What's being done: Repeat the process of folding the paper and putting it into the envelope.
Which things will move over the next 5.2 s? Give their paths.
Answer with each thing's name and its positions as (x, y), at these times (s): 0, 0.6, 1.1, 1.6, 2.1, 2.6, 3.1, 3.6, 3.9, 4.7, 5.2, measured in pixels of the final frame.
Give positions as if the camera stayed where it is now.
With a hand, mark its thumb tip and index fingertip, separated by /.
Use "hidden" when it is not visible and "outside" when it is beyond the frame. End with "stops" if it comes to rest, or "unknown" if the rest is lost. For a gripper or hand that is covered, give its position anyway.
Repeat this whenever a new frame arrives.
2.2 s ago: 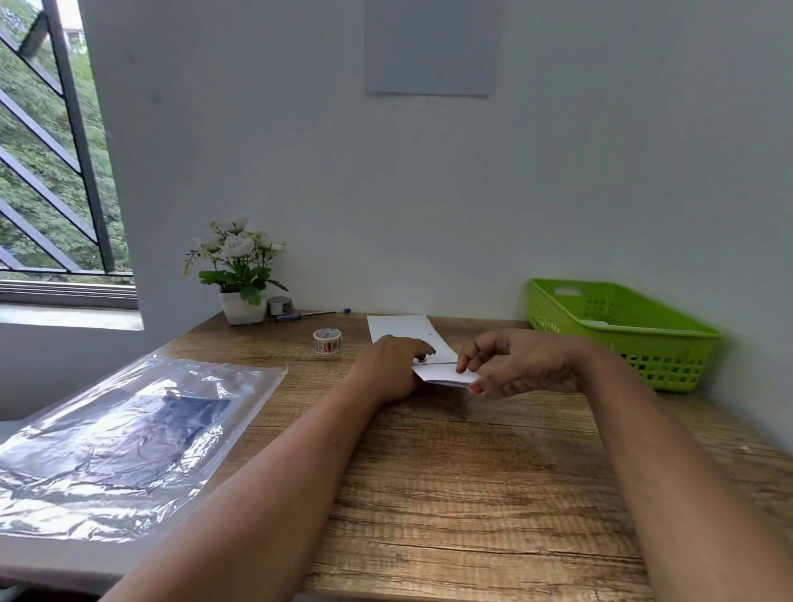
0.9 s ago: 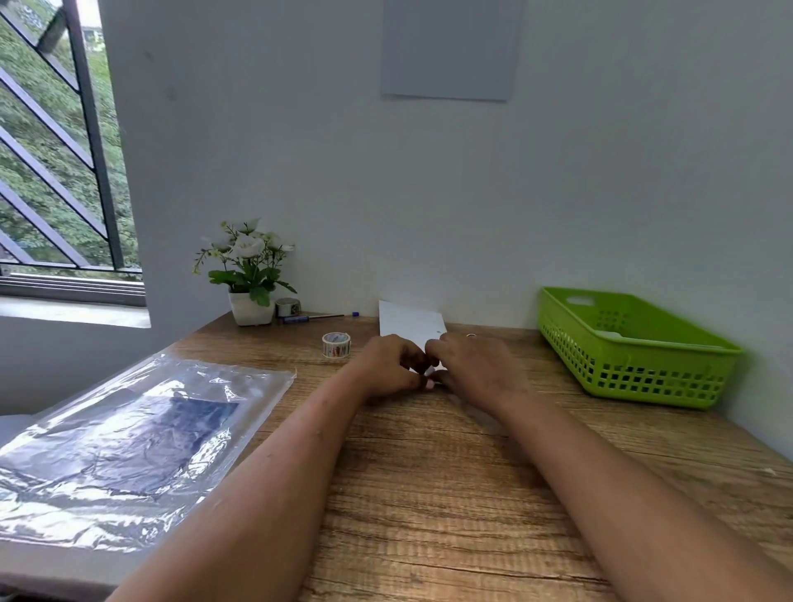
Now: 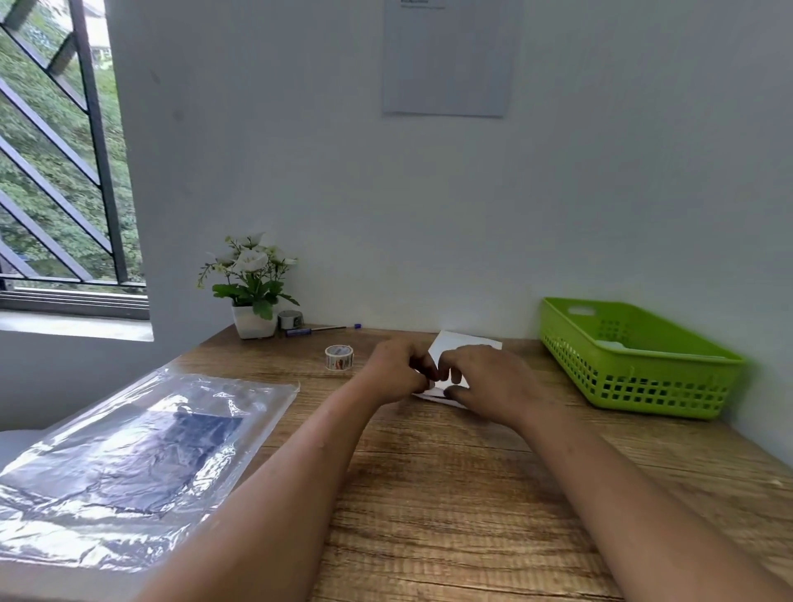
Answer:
white envelope: (456, 357) (458, 358) (449, 355) (451, 361) (451, 366) (450, 363) (452, 369) (443, 366) (430, 353) (452, 337) (444, 327)
left hand: (426, 387)/(434, 377) (426, 391)/(427, 378) (433, 391)/(432, 381) (436, 403)/(435, 388) (430, 387)/(427, 384) (429, 393)/(430, 390) (417, 389)/(421, 378) (423, 388)/(390, 372) (423, 356)/(406, 356) (429, 330)/(439, 332) (427, 302)/(418, 310)
right hand: (441, 383)/(439, 372) (440, 386)/(432, 370) (430, 378)/(438, 360) (450, 417)/(452, 397) (453, 393)/(455, 394) (429, 398)/(439, 399) (491, 414)/(488, 403) (477, 408)/(485, 399) (444, 388)/(441, 354) (487, 338)/(478, 335) (486, 312)/(473, 304)

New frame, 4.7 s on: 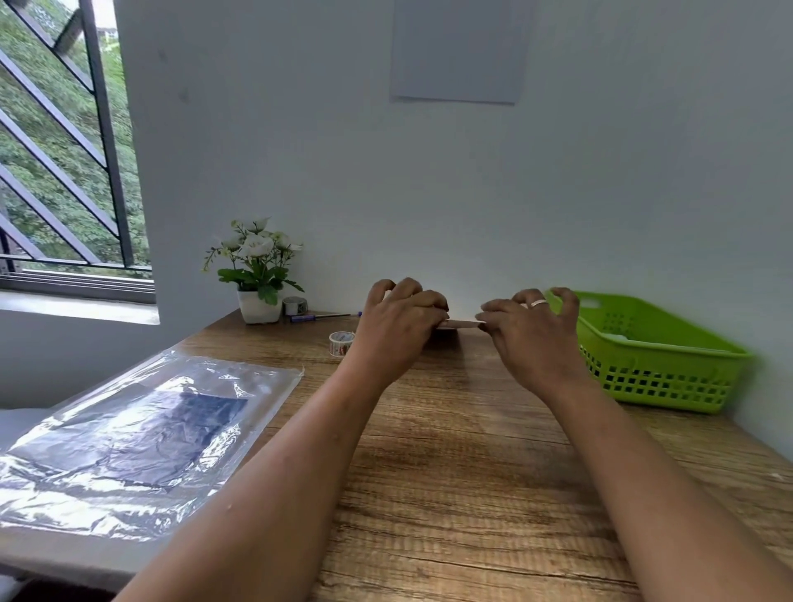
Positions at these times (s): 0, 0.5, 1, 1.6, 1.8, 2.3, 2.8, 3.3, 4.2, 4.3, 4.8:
white envelope: (456, 324) (450, 313) (486, 319) (491, 309) (474, 306) (465, 345) (458, 385) (450, 382) stops
roll of stamp stickers: (342, 344) (342, 344) (342, 344) (342, 344) (342, 344) (342, 344) (342, 344) (342, 344) (384, 336) (388, 335) (414, 331)
left hand: (433, 318)/(442, 321) (432, 290)/(422, 298) (473, 288)/(464, 280) (399, 271)/(408, 271) (378, 294)/(385, 291) (376, 339)/(370, 336) (369, 377)/(364, 344) (428, 376)/(431, 359) (376, 336)/(372, 331) (362, 342)/(356, 330) (415, 335)/(408, 335)
right hand: (491, 327)/(482, 324) (490, 301)/(477, 293) (493, 282)/(471, 281) (563, 287)/(583, 276) (539, 297)/(574, 283) (540, 353)/(537, 335) (511, 398)/(520, 370) (435, 384)/(436, 363) (495, 355)/(517, 341) (484, 362)/(500, 351) (453, 342)/(450, 320)

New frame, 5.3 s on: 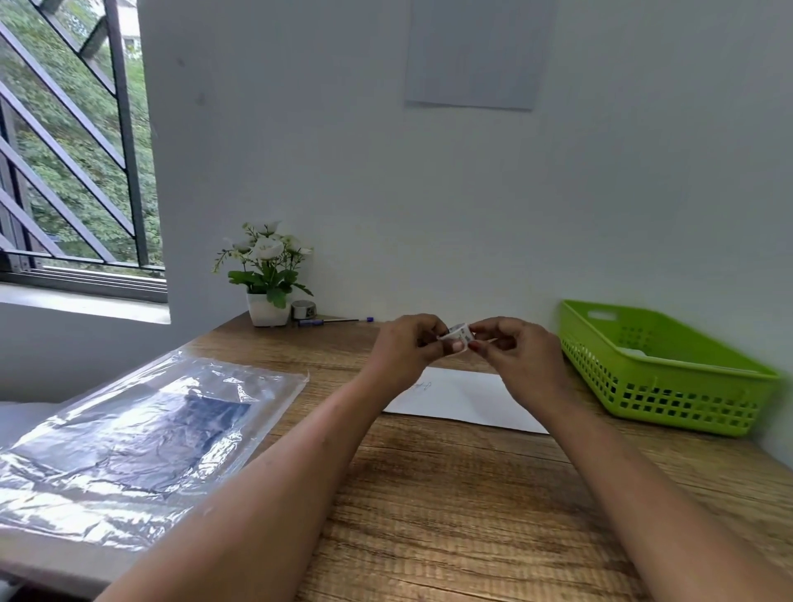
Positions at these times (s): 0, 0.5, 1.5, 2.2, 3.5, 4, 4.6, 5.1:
white envelope: (461, 395) (461, 395) (461, 395) (455, 396) (434, 410) stops
roll of stamp stickers: (456, 339) (449, 346) (353, 348) (345, 344) stops
small stamp sticker: hidden (474, 344) (489, 347) (525, 358) (520, 402) stops
left hand: (464, 342)/(449, 347) (473, 362)/(462, 350) (350, 350)/(345, 343) (520, 404)/(515, 346) (513, 415)/(509, 390) (514, 416)/(511, 397) (504, 410)/(512, 402) (496, 405)/(511, 404)
right hand: (470, 342)/(467, 330) (486, 331)/(484, 334) (501, 338)/(495, 328) (535, 346)/(521, 345) (521, 395)/(517, 378) (524, 403)/(517, 386) (529, 399)/(524, 385) (509, 393)/(527, 394)

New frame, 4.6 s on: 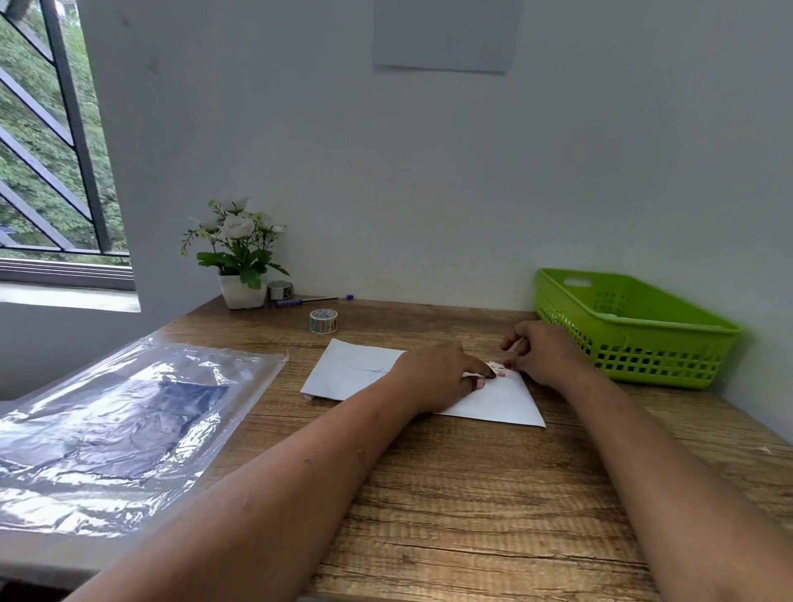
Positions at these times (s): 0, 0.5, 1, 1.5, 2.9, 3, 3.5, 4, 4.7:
white envelope: (416, 380) (416, 380) (416, 380) (416, 380) (417, 382) (418, 383) (416, 311) (463, 296) (633, 269)
small stamp sticker: (498, 370) (497, 372) (497, 370) (497, 370) (497, 370) (497, 370) (468, 287) (474, 258) hidden
left hand: (484, 377)/(492, 369) (477, 372)/(491, 371) (477, 372)/(488, 366) (479, 370)/(488, 356) (365, 363)/(338, 340) (364, 365)/(354, 344) (339, 289)/(356, 264) (421, 304)/(432, 251) (549, 308)/(550, 261)
right hand: (509, 366)/(503, 352) (489, 361)/(506, 361) (496, 364)/(510, 351) (483, 369)/(503, 349) (538, 355)/(527, 356) (533, 354)/(524, 356) (515, 324)/(517, 336) (463, 310)/(470, 294) (660, 274)/(646, 285)

